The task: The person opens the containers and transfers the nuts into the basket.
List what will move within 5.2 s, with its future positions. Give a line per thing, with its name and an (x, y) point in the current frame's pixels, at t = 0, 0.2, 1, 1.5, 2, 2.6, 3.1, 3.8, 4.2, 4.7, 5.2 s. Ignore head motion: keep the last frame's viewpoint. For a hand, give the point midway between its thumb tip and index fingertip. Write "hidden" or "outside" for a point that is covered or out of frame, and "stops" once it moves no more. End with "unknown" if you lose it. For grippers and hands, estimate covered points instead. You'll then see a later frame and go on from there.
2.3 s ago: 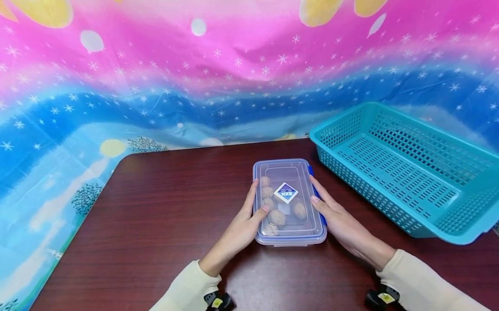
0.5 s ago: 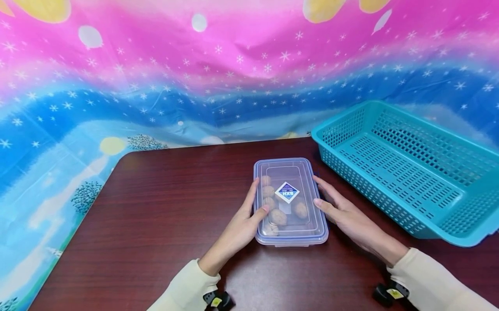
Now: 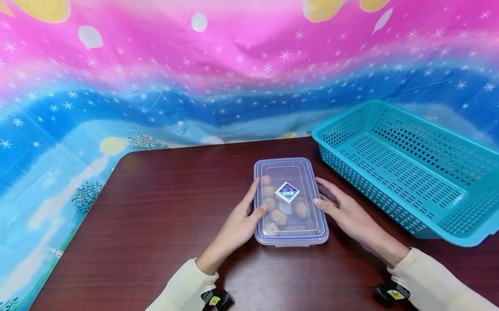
clear plastic lid with blue seal: (289, 197) (290, 197) (290, 197) (290, 198) (290, 198) (290, 196) (290, 192) (290, 183) (290, 176) (292, 166) (302, 175)
left hand: (265, 191) (265, 191) (262, 191) (260, 192) (261, 196) (260, 195) (261, 190) (258, 180) (258, 179) (256, 180) (256, 182)
right hand: (318, 187) (316, 187) (315, 188) (316, 188) (315, 189) (315, 189) (317, 185) (318, 179) (320, 175) (325, 174) (326, 174)

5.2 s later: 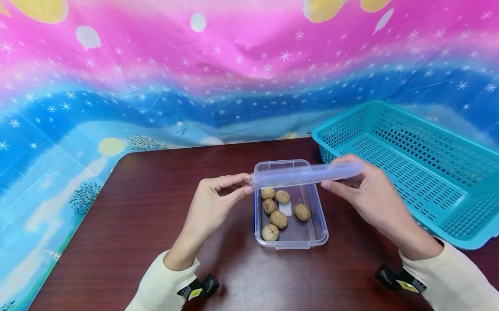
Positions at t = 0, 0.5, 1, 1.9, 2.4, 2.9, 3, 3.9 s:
clear plastic lid with blue seal: (302, 176) (296, 190) (292, 192) (284, 194) (273, 194) (250, 195) (244, 196) (202, 201)
left hand: (256, 184) (255, 186) (254, 187) (252, 187) (240, 184) (218, 187) (213, 188) (176, 193)
right hand: (326, 176) (324, 183) (326, 181) (318, 183) (308, 177) (283, 179) (277, 181) (234, 185)

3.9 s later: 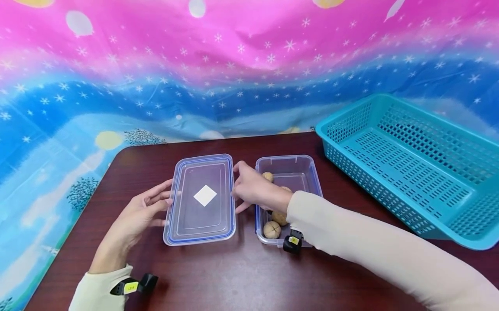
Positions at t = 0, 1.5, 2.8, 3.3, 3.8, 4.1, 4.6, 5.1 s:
left hand: (175, 189) (173, 198) (216, 183) (251, 194) (270, 207) (273, 211) stops
right hand: (235, 182) (228, 197) (248, 189) (274, 194) (280, 207) (281, 212) (280, 216) (280, 219)

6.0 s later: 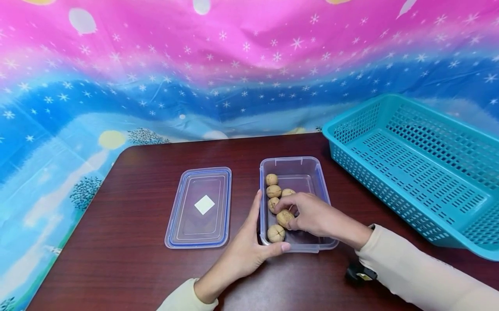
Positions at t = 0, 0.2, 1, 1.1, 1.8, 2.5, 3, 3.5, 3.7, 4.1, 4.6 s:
walnut: (285, 219) (287, 217) (305, 186) (311, 177) (347, 135) (358, 140) (353, 146) stops
right hand: (285, 222) (285, 220) (301, 188) (307, 177) (350, 132) (359, 139) (357, 145) (357, 146) (358, 144) (363, 134) (360, 121)

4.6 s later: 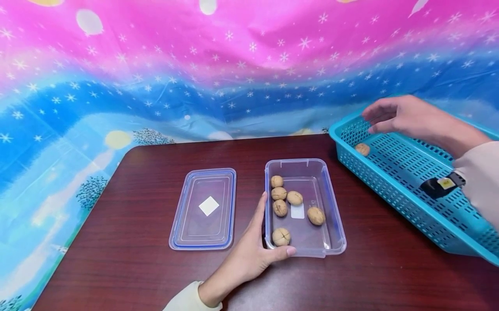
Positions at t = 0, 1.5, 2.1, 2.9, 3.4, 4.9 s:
walnut with cracked shell: (281, 237) (281, 237) (281, 237) (279, 238) (280, 235) (296, 203)
right hand: (369, 122) (295, 213) (285, 228) (278, 237) (278, 238) (293, 205)

